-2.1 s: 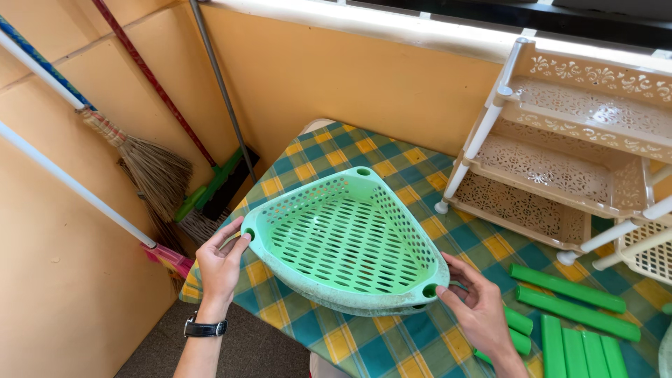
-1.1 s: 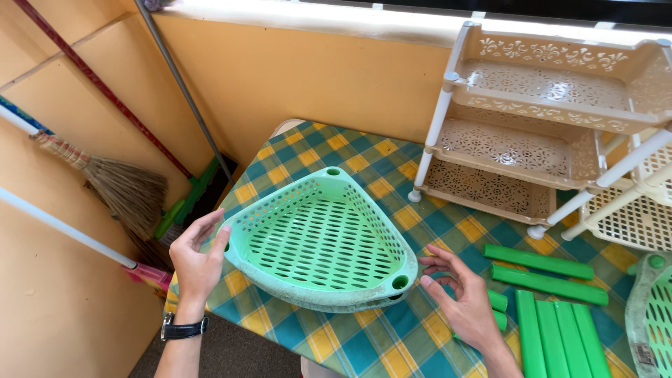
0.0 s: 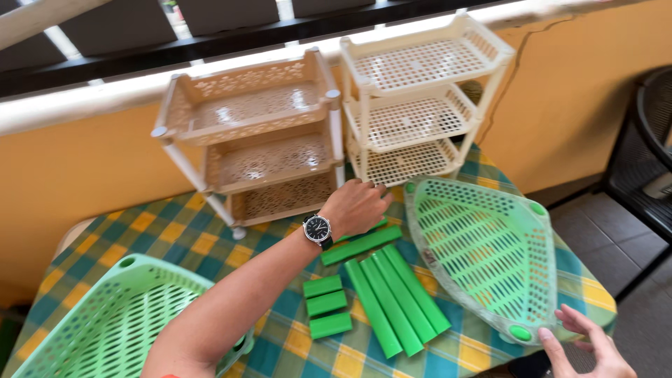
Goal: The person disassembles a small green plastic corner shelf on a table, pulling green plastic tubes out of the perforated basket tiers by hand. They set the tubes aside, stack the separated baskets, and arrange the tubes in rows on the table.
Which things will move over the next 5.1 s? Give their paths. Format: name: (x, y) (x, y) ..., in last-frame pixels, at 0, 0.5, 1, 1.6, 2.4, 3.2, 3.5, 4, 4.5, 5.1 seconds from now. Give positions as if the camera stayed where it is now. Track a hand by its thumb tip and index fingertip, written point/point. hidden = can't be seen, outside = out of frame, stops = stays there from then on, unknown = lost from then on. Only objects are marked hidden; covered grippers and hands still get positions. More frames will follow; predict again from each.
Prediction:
green corner basket with capped corners and sticker: (485, 252) (482, 257) (479, 257) (486, 257) (548, 255) (240, 157) outside outside (36, 230) (61, 243)
left hand: (378, 214)/(378, 202) (426, 206)/(425, 175) (419, 193)/(416, 179) (420, 191)/(418, 182) (429, 186)/(417, 171) outside outside outside outside outside
right hand: (544, 331)/(567, 310) (538, 354)/(573, 333) (523, 349)/(546, 331) (529, 349)/(552, 333) (632, 352)/(650, 320) (452, 234)/(455, 167) (256, 200)/(243, 141) (112, 206)/(99, 175) (150, 191)/(140, 181) (154, 201)/(145, 198)

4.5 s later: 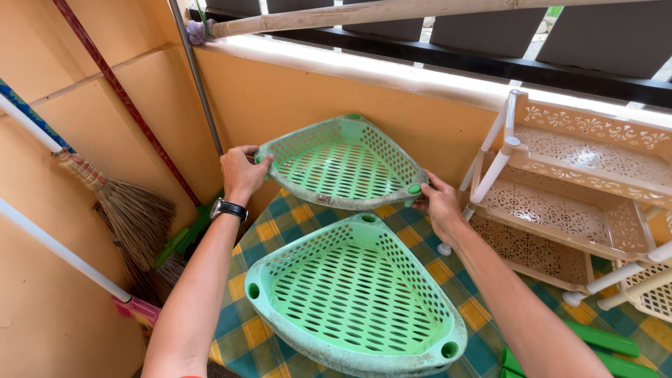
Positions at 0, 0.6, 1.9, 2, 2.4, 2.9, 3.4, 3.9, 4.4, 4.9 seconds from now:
green perforated corner basket with open sockets: (355, 296) (355, 296) (355, 296) (355, 296) (355, 296) (355, 296) (355, 296) (360, 326) (362, 331) (365, 333)
green corner basket with capped corners and sticker: (342, 166) (343, 182) (345, 190) (346, 191) stops
left hand: (277, 149)/(259, 143) (277, 164)/(263, 161) (281, 178)/(269, 173) (283, 180)/(270, 175) (287, 185)/(274, 180) (274, 200)/(262, 185) (254, 295)/(252, 268) (270, 326)/(254, 291) (272, 338)/(255, 304) (274, 343)/(255, 306)
right hand: (424, 180)/(415, 166) (418, 189)/(406, 181) (418, 198)/(409, 187) (417, 199)/(410, 188) (416, 203)/(410, 191) (410, 238)/(424, 208) (450, 366)/(450, 310) outside/(444, 328) outside/(453, 331) outside/(466, 348)

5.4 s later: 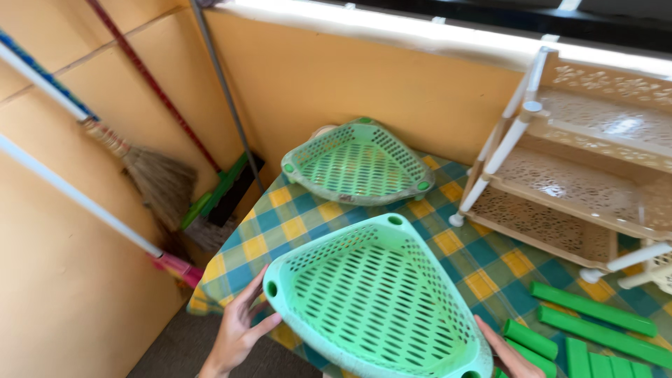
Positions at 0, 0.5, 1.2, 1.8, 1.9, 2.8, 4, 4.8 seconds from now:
green perforated corner basket with open sockets: (376, 301) (376, 304) (378, 300) (366, 286) (366, 281) (352, 175) (355, 152) (356, 151)
left hand: (279, 314)/(265, 268) (286, 323)/(263, 264) (288, 325)/(262, 264) (277, 312)/(246, 262) (275, 311)/(243, 259) (266, 217)/(234, 176) (300, 158)/(272, 132) (291, 153)/(258, 131)
right hand: (483, 359)/(480, 321) (477, 357)/(468, 309) (487, 364)/(484, 318) (464, 371)/(478, 305) (468, 374)/(483, 299) (432, 248)/(456, 175) (413, 173)/(434, 144) (412, 178)/(449, 150)

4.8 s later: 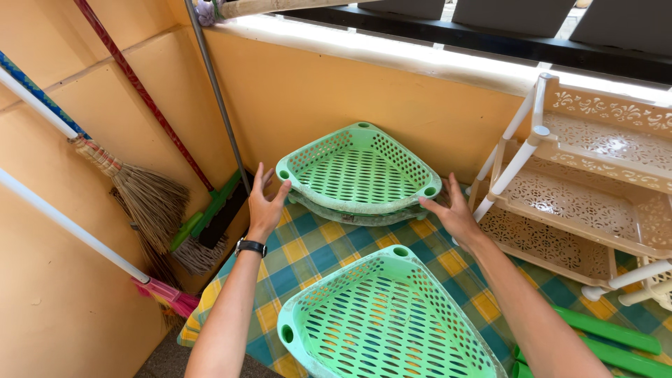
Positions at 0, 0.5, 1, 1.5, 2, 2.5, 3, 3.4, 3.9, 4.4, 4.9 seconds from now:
green perforated corner basket with open sockets: (388, 321) (388, 321) (386, 329) (385, 329) (385, 329) (383, 295) (371, 181) (356, 145) (356, 150) (359, 153) (359, 157)
left hand: (297, 172)/(262, 149) (269, 293)/(269, 273) (287, 339)/(275, 303) (289, 337)/(276, 303) (288, 338)/(275, 303) (275, 308)/(260, 266) (268, 196)/(253, 162) (273, 145)/(260, 117) (284, 146)/(271, 122) (289, 150)/(277, 127) (291, 153)/(279, 131)
right hand: (417, 197)/(451, 169) (479, 346)/(470, 294) outside/(484, 343) outside/(480, 345) outside/(482, 346) (484, 377)/(497, 304) (456, 245)/(476, 184) (429, 187)/(446, 142) (423, 182)/(435, 144) stops

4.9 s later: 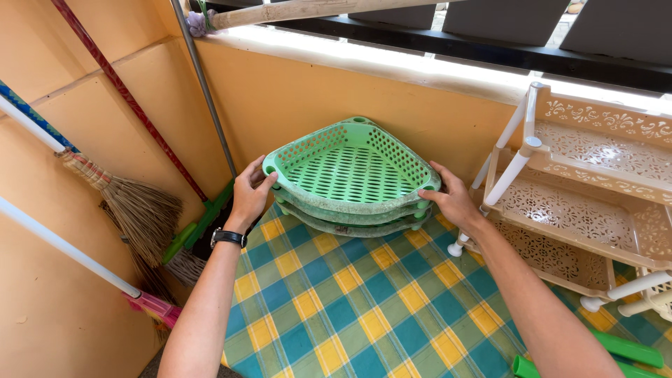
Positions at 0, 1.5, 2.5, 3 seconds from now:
long green plastic tube: hidden (572, 329) (572, 329) (587, 332)
left hand: (282, 166)/(270, 143) (368, 265)/(372, 239) (562, 336)/(574, 312) (586, 343)/(591, 321)
right hand: (416, 190)/(427, 159) (601, 350)/(608, 293) outside outside

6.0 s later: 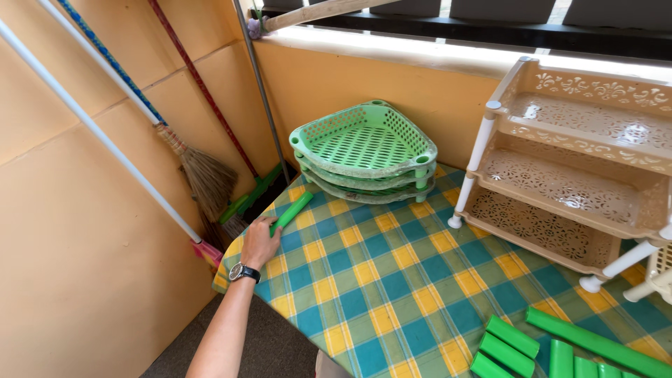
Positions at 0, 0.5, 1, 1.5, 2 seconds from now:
long green plastic tube: (291, 212) (323, 218) stops
left hand: (282, 226)/(277, 216) (342, 236)/(340, 219) (497, 307)/(505, 289) (581, 344)/(596, 327) (593, 347)/(598, 333)

